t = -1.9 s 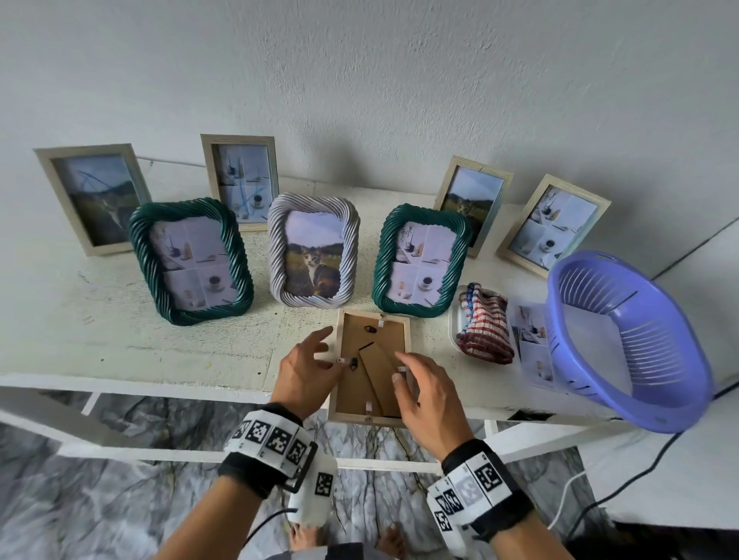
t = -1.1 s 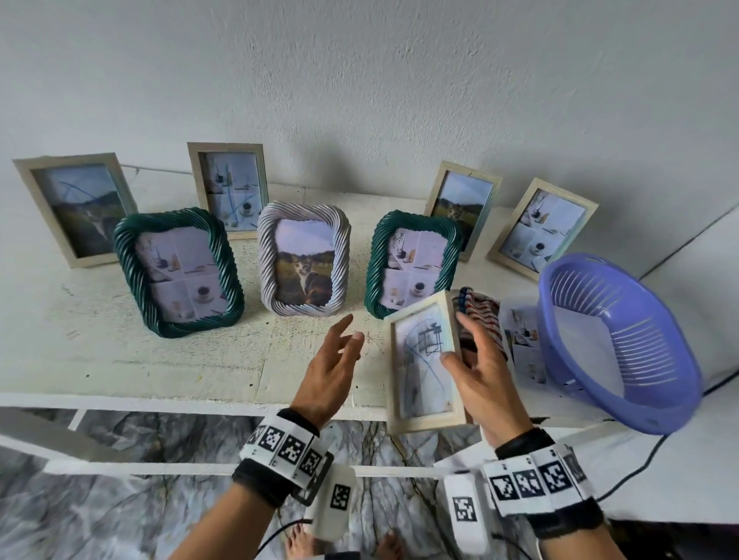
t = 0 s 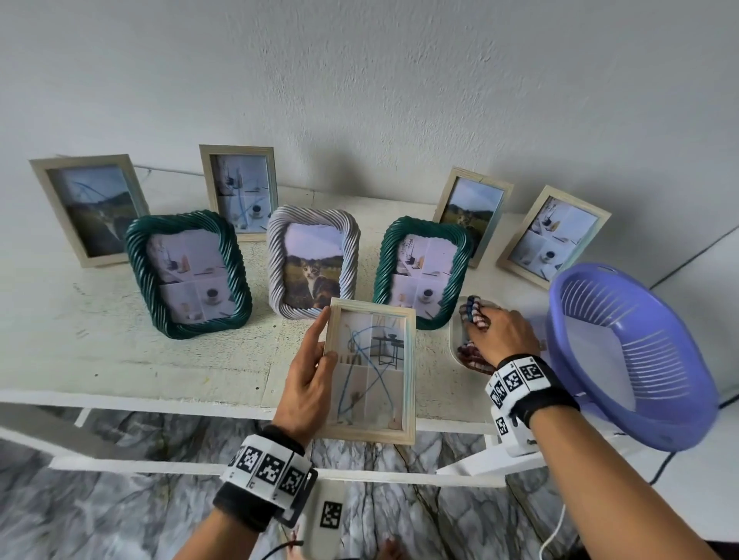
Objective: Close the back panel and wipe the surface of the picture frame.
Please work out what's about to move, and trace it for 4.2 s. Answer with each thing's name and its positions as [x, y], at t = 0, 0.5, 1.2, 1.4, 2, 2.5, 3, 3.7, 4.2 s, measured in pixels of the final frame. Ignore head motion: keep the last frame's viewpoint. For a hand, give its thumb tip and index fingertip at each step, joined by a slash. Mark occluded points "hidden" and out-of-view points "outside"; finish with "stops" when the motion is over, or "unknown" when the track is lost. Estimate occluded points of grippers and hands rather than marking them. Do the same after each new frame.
wooden picture frame with stool photo: [369, 371] [373, 372] [378, 364] [384, 347] [384, 354] [373, 348] [382, 348] [382, 338] [381, 335]
checkered cloth: [473, 329] [432, 333] [397, 323] [367, 340] [371, 350] [386, 362] [366, 395] [361, 377] [353, 389]
left hand: [329, 356]/[332, 314] [337, 349]/[335, 308] [341, 337]/[341, 294] [336, 330]/[336, 287] [339, 332]/[341, 288] [332, 325]/[331, 281] [330, 323]/[331, 277] [330, 311]/[332, 267] [330, 315]/[329, 273]
right hand: [464, 320]/[480, 317] [422, 338]/[431, 311] [406, 347]/[406, 324] [379, 370]/[364, 345] [393, 374]/[383, 337] [409, 390]/[403, 352] [402, 417]/[378, 393] [389, 377]/[366, 376] [387, 392]/[365, 401]

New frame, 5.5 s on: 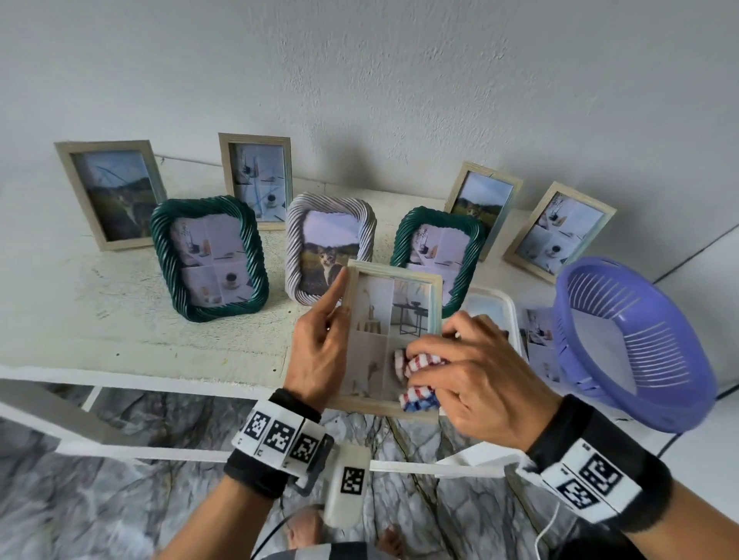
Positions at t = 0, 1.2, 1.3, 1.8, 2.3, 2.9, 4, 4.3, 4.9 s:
wooden picture frame with stool photo: [387, 341] [373, 335] [373, 334] [374, 340] [398, 338] [407, 322] [414, 218] [401, 122] [392, 89]
checkered cloth: [420, 379] [486, 288] [496, 296] [482, 320] [495, 330] stops
left hand: [342, 306]/[342, 263] [325, 310]/[328, 270] [328, 309]/[329, 271] [330, 314]/[333, 275] [364, 307]/[356, 274] [425, 307]/[415, 293] [361, 209]/[361, 177] [332, 59]/[367, 75] [370, 22]/[368, 67]
right hand: [440, 378]/[416, 385] [494, 286]/[499, 249] [501, 292]/[515, 269] [481, 323]/[490, 321] [448, 325]/[417, 320] [404, 335]/[408, 294] [493, 180]/[421, 229] [485, 72]/[414, 143] [426, 70]/[399, 108]

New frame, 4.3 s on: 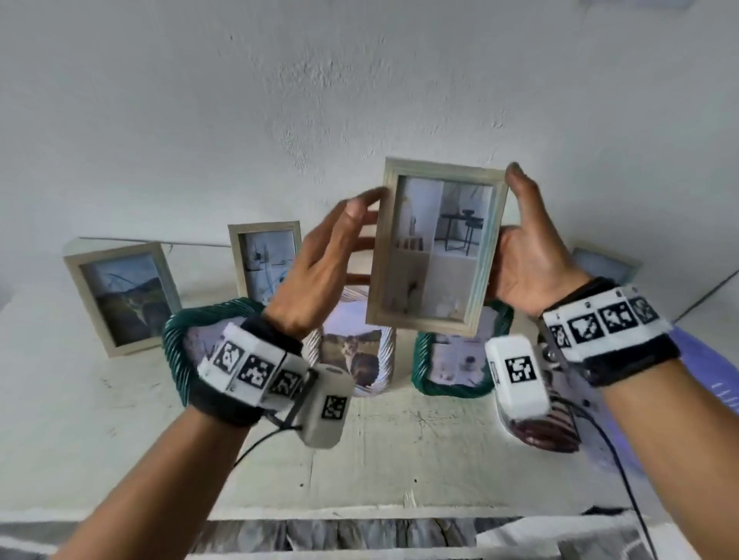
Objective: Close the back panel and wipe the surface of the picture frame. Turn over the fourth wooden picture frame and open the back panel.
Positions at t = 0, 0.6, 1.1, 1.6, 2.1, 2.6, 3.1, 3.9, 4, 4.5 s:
wooden picture frame with stool photo: [435, 246] [403, 192] [392, 240] [397, 254] [397, 262] stops
wooden picture frame with scribbled glass: [266, 261] [266, 261] [266, 261] [266, 261] [266, 261] [272, 255] [285, 198] [377, 293] [396, 329] [476, 445]
coffee collage photo: [267, 261] [267, 261] [267, 261] [267, 261] [267, 261] [271, 265] [286, 211] [380, 299] [395, 332] [460, 429]
left hand: [357, 193]/[387, 187] [377, 121]/[375, 154] [377, 172]/[362, 205] [378, 190]/[367, 223] [299, 165]/[298, 174] [236, 232]/[231, 229] [245, 177]/[246, 171] [321, 245]/[335, 225] [341, 274]/[352, 250] [513, 462]/[427, 345]
right hand: [508, 170]/[435, 235] [433, 152]/[408, 187] [410, 208]/[400, 226] [412, 226]/[413, 236] [368, 173]/[369, 174] [299, 229]/[303, 236] [313, 169]/[313, 172] [444, 270]/[419, 259] [461, 299]/[430, 286] [511, 390]/[474, 369]

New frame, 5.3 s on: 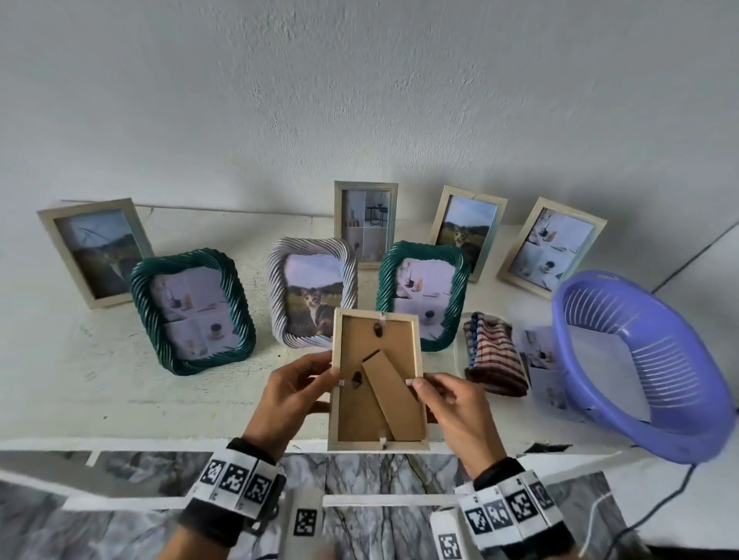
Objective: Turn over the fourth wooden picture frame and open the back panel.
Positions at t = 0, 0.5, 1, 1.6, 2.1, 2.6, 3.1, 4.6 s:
wooden picture frame with scribbled glass: [378, 380] [378, 405] [379, 407] [378, 408] [379, 410] [379, 413] [378, 429] [376, 422]
left hand: [340, 371]/[341, 359] [345, 399]/[345, 386] [350, 407]/[349, 387] [348, 407]/[346, 387] [354, 400]/[345, 393] [348, 397]/[341, 401] [343, 410]/[338, 407] [345, 410]/[337, 403]
right hand: [415, 382]/[410, 382] [412, 403]/[416, 395] [402, 395]/[420, 396] [416, 409]/[417, 395] [414, 411]/[417, 398] [413, 417]/[416, 401] [384, 377]/[398, 369] [371, 510]/[389, 492]

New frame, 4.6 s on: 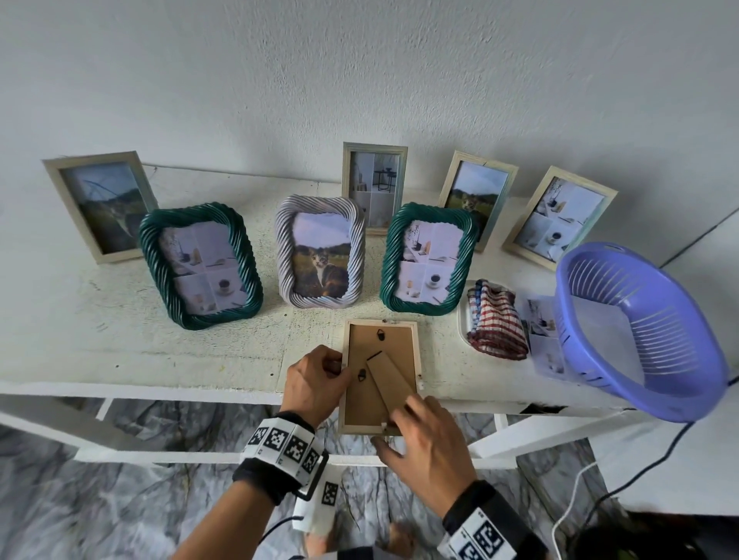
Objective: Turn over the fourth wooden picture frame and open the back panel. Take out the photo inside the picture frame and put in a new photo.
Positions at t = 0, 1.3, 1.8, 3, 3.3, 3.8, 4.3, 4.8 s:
wooden picture frame with scribbled glass: [381, 376] [382, 368] [403, 332] [382, 365] stops
left hand: [350, 366]/[342, 360] [347, 358]/[346, 352] [322, 343]/[326, 337] [352, 355]/[351, 340] stops
right hand: [374, 457]/[391, 442] [378, 379]/[399, 365] [347, 372]/[368, 351] [372, 379]/[385, 326] [365, 408]/[388, 327] [362, 403]/[390, 321] [362, 405]/[392, 328] [359, 400]/[395, 318]

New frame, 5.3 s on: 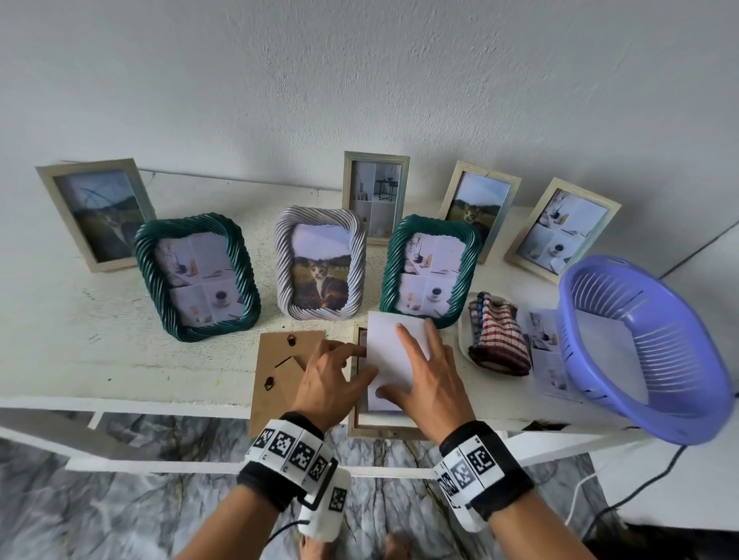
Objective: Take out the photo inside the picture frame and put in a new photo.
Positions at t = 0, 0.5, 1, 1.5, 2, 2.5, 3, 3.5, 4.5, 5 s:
wooden picture frame with scribbled glass: [387, 398] [401, 393] stops
coffee collage photo: [398, 360] [416, 355] [447, 346] [559, 344] [543, 340] [562, 356] stops
white-backed photo print: [611, 354] [611, 354] [611, 354] [611, 354] [611, 354] [611, 354] [613, 358] [605, 358] [483, 288] [401, 353]
purple plastic basket: [645, 349] [645, 349] [645, 349] [669, 343] [663, 343] [639, 351] [644, 350] [644, 349] [667, 339] [667, 339]
left hand: [373, 364]/[366, 350] [396, 348]/[387, 333] [435, 330]/[433, 344] [541, 330]/[530, 344] [548, 339]/[531, 343] [568, 317]/[566, 329] [572, 322]/[565, 325] [570, 324]/[564, 325] [437, 308]/[437, 304] [369, 365]/[366, 359]
right hand: [379, 388]/[401, 324] [439, 344]/[435, 342] [520, 337]/[522, 320] [616, 351]/[623, 364] [605, 363]/[596, 361] [644, 323]/[635, 314] [585, 317]/[591, 307] [596, 310]/[587, 304] [516, 250]/[513, 214] [436, 339]/[440, 305]

